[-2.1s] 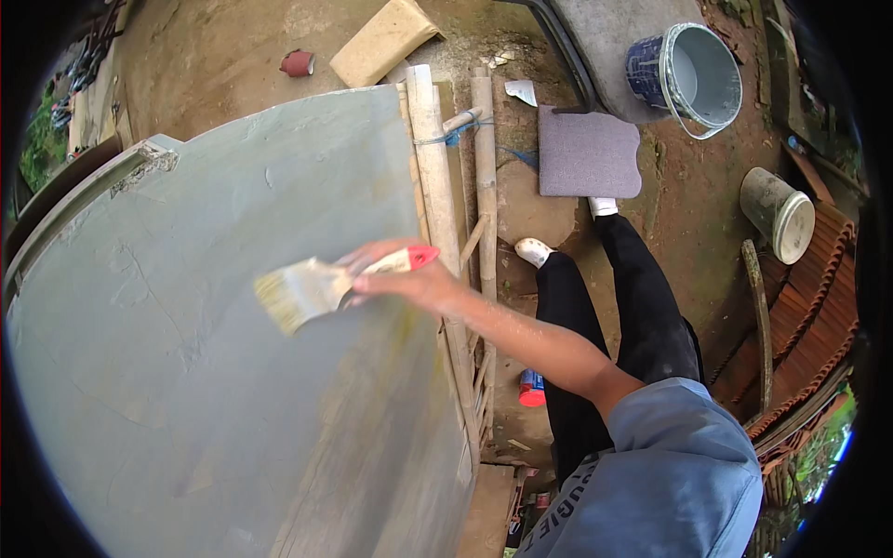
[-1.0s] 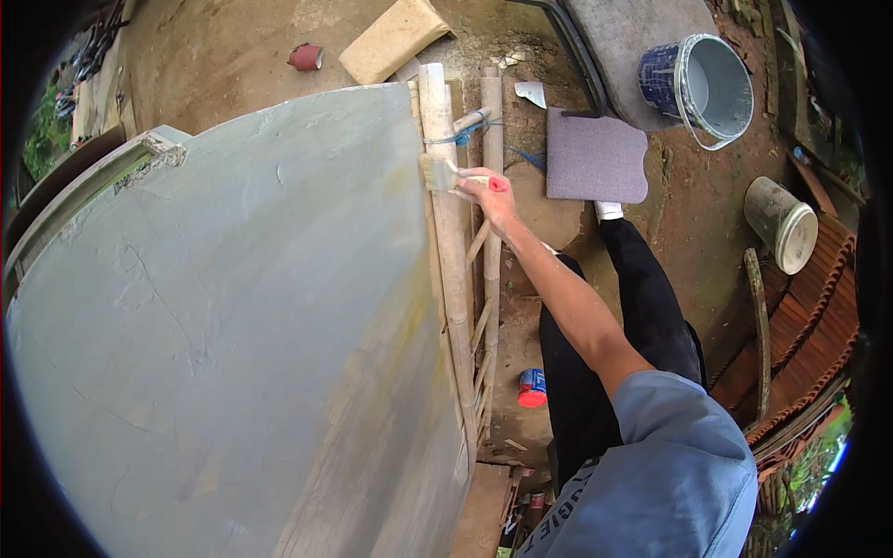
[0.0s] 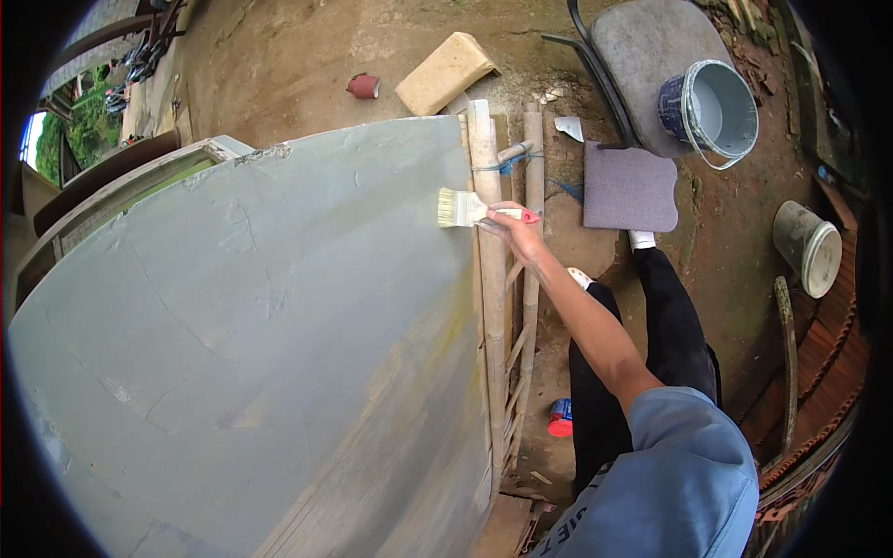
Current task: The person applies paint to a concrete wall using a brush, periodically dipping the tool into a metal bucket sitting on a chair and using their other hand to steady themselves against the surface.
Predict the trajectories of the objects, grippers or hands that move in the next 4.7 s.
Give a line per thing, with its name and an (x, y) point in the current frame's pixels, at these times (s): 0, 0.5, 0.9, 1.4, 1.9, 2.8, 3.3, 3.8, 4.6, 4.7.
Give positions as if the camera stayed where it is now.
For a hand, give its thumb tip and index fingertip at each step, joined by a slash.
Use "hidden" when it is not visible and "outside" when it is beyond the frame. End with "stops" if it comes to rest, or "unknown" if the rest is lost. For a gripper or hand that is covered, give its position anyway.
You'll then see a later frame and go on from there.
wooden paintbrush with red-tipped handle: (483, 212) (333, 291) (379, 237) (465, 172) (165, 401) (235, 271) (439, 144) (478, 130) (489, 138) (486, 155)
right hand: (490, 212)/(489, 206) (345, 322)/(339, 313) (404, 236)/(399, 229) (460, 179)/(459, 172) (199, 399)/(191, 387) (234, 294)/(228, 283) (453, 140)/(448, 134) (477, 133)/(476, 129) (488, 143)/(488, 135) (490, 157)/(489, 151)

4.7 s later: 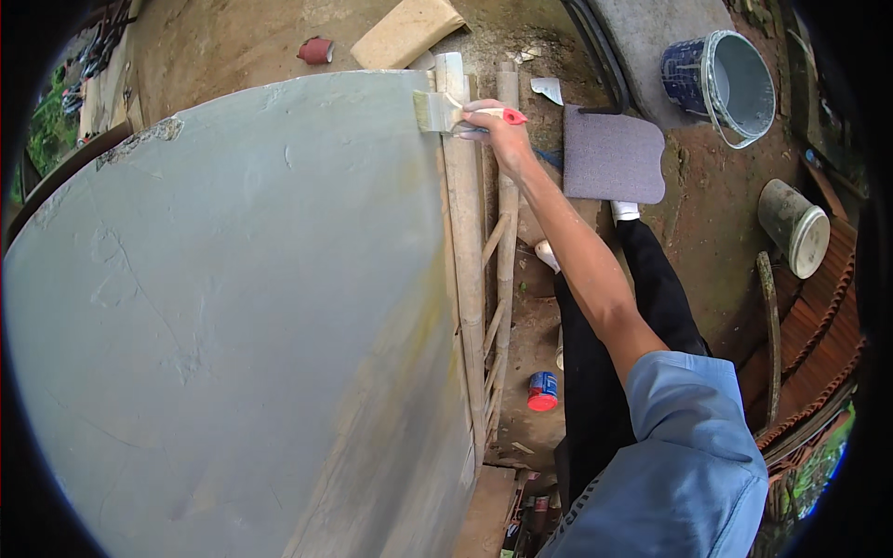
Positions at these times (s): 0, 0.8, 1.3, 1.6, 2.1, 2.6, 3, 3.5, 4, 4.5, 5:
wooden paintbrush with red-tipped handle: (463, 114) (474, 219) (486, 234) (474, 236) (491, 240) (482, 213) (450, 337) (451, 241) (627, 263) (723, 73) (728, 80)
right hand: (468, 116)/(467, 109) (476, 221)/(475, 213) (485, 239)/(482, 229) (475, 238)/(474, 229) (493, 248)/(490, 240) (484, 217)/(483, 209) (464, 346)/(459, 341) (447, 253)/(446, 243) (645, 261)/(641, 245) (725, 76)/(724, 69) (732, 82)/(731, 78)

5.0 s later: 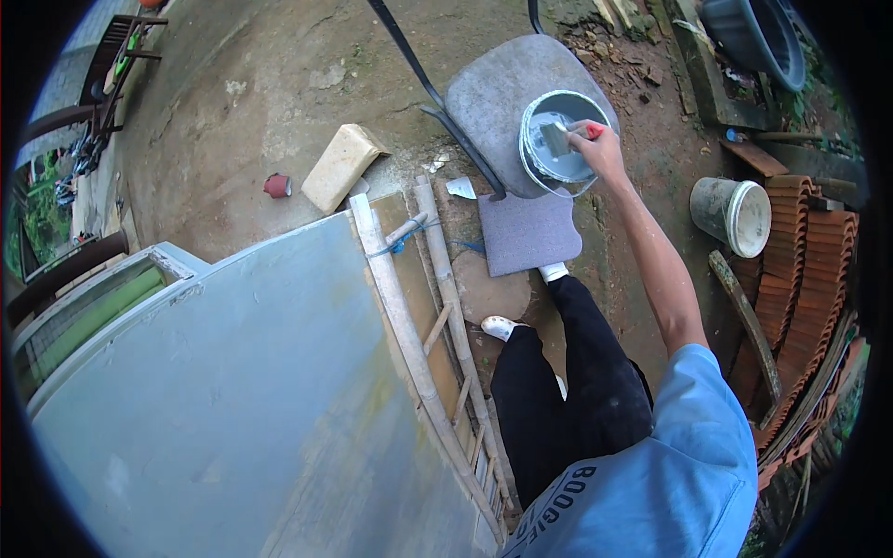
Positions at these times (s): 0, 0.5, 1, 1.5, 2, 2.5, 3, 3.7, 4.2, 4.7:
wooden paintbrush with red-tipped handle: (569, 135) (599, 111) (584, 115) (393, 423) (313, 515) (403, 355) (373, 378) outside (361, 417) (313, 494)
right hand: (572, 136)/(573, 131) (607, 109)/(606, 100) (616, 110)/(601, 105) (404, 419)/(398, 414) (322, 522)/(313, 504) (406, 358)/(403, 346) (379, 381)/(374, 370) unknown

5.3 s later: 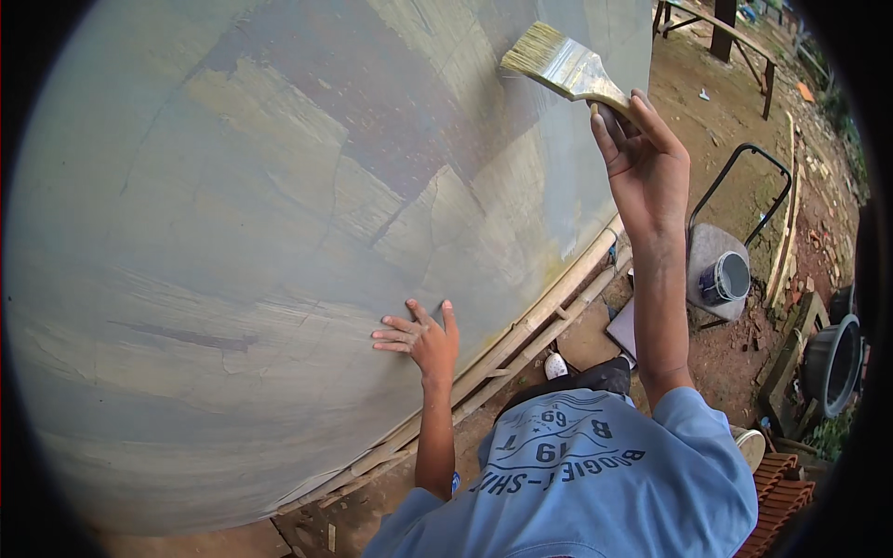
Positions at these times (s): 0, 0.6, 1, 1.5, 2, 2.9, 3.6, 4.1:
wooden paintbrush with red-tipped handle: (597, 85) (579, 145) (575, 287) (580, 269) (574, 279) (580, 280) (571, 299) (570, 300)
left hand: (447, 307)/(405, 299) (433, 292)/(350, 294) (445, 256)/(381, 235) (438, 271)/(371, 275) (389, 291)/(339, 275) (398, 288)/(424, 266) (361, 306)/(375, 277) (389, 284)/(369, 319)
right hand: (643, 106)/(626, 95) (603, 162)/(597, 152) (581, 291)/(579, 288) (580, 273)/(581, 271) (575, 284)/(576, 282) (580, 282)/(581, 280) (572, 304)/(574, 300) (571, 305)/(573, 303)

